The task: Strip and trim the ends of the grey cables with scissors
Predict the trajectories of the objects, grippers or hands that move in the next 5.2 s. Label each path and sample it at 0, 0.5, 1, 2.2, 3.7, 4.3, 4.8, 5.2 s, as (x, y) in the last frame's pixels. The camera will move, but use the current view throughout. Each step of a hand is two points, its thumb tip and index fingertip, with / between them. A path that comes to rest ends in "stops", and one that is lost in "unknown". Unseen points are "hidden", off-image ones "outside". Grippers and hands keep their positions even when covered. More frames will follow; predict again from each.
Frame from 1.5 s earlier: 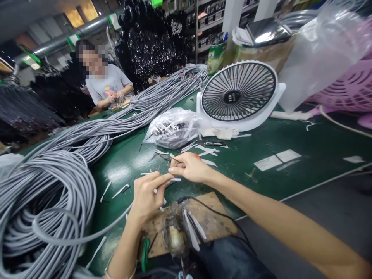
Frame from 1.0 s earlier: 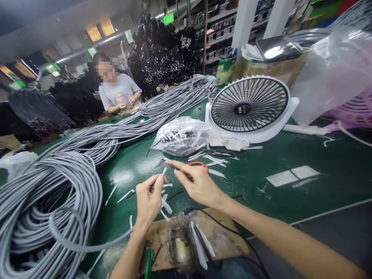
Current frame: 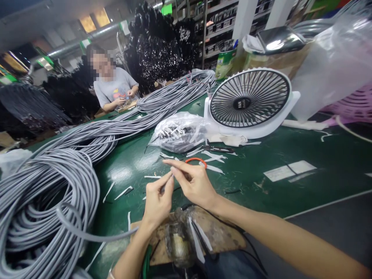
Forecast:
orange-handled scissors: (193, 160) (193, 160) (193, 160) (193, 160) (193, 160) (186, 168) (182, 163) (176, 170)
grey cable: (90, 236) (88, 242) (88, 242) (80, 243) (77, 240) (83, 232) (77, 239) (75, 242)
left hand: (170, 177)/(173, 170) (162, 174)/(165, 165) (170, 178)/(173, 171) (163, 174)/(167, 177) (153, 181)/(156, 179) (157, 173)/(164, 169) (149, 179)/(159, 180) (147, 179)/(158, 186)
right hand: (173, 168)/(161, 162) (170, 173)/(160, 171) (173, 165)/(171, 172) (170, 174)/(173, 180) (191, 146)/(201, 159) (198, 171)/(191, 166) (191, 165)/(187, 166) (173, 182)/(177, 172)

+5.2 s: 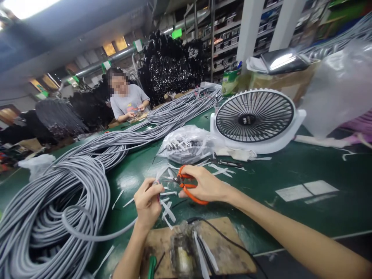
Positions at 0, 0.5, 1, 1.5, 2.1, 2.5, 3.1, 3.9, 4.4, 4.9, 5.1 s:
orange-handled scissors: (181, 181) (187, 185) (184, 170) (183, 176) (188, 169) (181, 179) (181, 187) (184, 175) (189, 191) stops
grey cable: (93, 238) (97, 233) (107, 230) (109, 230) (108, 230) (103, 228) (96, 238) (89, 243) outside hidden hidden
left hand: (155, 188)/(165, 195) (165, 192)/(177, 200) (175, 184)/(172, 173) (162, 177)/(167, 175) (174, 182)/(172, 185) (165, 187)/(162, 186) (162, 188)/(171, 193) (159, 179)/(157, 190) outside outside (105, 231)/(100, 236)
right hand: (179, 193)/(184, 184) (178, 196)/(195, 190) (168, 179)/(180, 175) (168, 181)/(179, 178) (173, 177)/(184, 172) (171, 182)/(183, 184) (175, 188)/(183, 190) (177, 178)/(189, 182) (179, 221)/(168, 234) (167, 203)/(175, 210) (176, 189)/(181, 198)

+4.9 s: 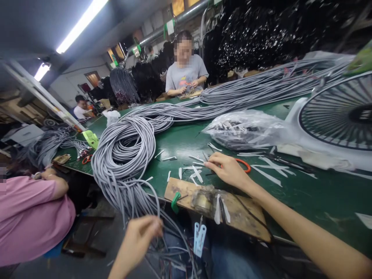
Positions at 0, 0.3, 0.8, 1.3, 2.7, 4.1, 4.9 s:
grey cable: hidden (155, 190) (151, 182) (146, 172) (214, 153) (179, 188) (183, 189)
left hand: (158, 222)/(162, 227) (154, 161)/(150, 163) unknown
right hand: (204, 161)/(208, 170) (215, 156)/(216, 165) (214, 162)/(210, 161) (198, 185)/(188, 167) (221, 143)/(225, 151) (222, 152)/(216, 156) (223, 147)/(219, 154)

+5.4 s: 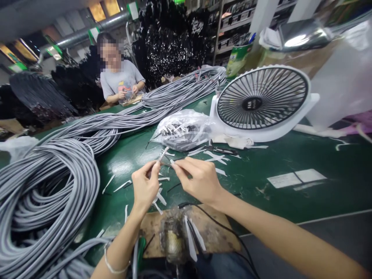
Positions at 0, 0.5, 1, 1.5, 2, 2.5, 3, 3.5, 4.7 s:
grey cable: (136, 256) (143, 257) (144, 262) (136, 245) (134, 255) (130, 256) (136, 254) (135, 255) (138, 252)
left hand: (159, 162)/(164, 165) (165, 168)/(166, 169) (166, 171)/(168, 173) (154, 161)/(157, 166) (158, 165)/(164, 172) (160, 165)/(161, 178) (163, 166)/(165, 172) (170, 168)/(168, 175) (165, 168)/(163, 169)
right hand: (173, 168)/(172, 172) (175, 164)/(177, 171) (172, 169)/(169, 172) (168, 177)/(164, 182) (171, 162)/(170, 167) (166, 168)/(165, 177) (168, 164)/(163, 164) (167, 166)/(165, 166) (172, 161)/(172, 165)

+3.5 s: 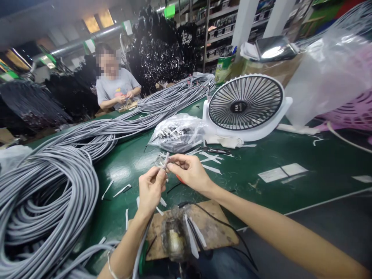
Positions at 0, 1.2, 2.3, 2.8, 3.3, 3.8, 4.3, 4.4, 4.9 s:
grey cable: (139, 254) (142, 251) (148, 253) (146, 248) (144, 246) (148, 245) (150, 244) stops
left hand: (168, 168)/(167, 176) (164, 169)/(162, 171) (165, 171)/(165, 173) (165, 167)/(169, 170) (161, 163)/(159, 171) (171, 171)/(165, 163) (171, 171)/(170, 178) (169, 171)/(170, 176) (164, 166)/(162, 175)
right hand: (166, 167)/(163, 167) (170, 162)/(170, 166) (171, 165)/(172, 170) (183, 150)/(185, 153) (167, 167)/(170, 160) (169, 163)/(172, 154) (170, 166)/(172, 157) (169, 165)/(171, 158) (166, 164)/(165, 165)

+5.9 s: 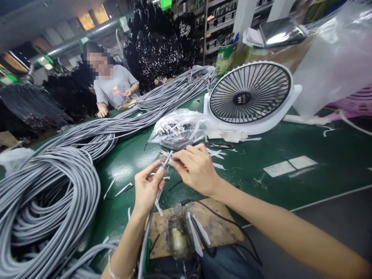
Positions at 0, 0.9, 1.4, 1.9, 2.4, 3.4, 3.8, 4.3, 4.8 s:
grey cable: (146, 239) (139, 242) (149, 244) (150, 244) (148, 246) (148, 241) (157, 226) (153, 237) (152, 246)
left hand: (166, 167)/(164, 161) (169, 169)/(170, 167) (167, 170)/(166, 161) (168, 168)/(167, 164) (156, 160)/(153, 171) (159, 160)/(160, 172) (164, 165)/(165, 173) (162, 160)/(166, 169) (157, 170)/(159, 180)
right hand: (170, 160)/(173, 163) (171, 161)/(178, 164) (168, 168)/(169, 165) (172, 167)/(171, 175) (166, 171)/(162, 172) (167, 164)/(168, 166) (169, 158)/(170, 161) (162, 176)/(166, 183) (180, 151)/(176, 156)

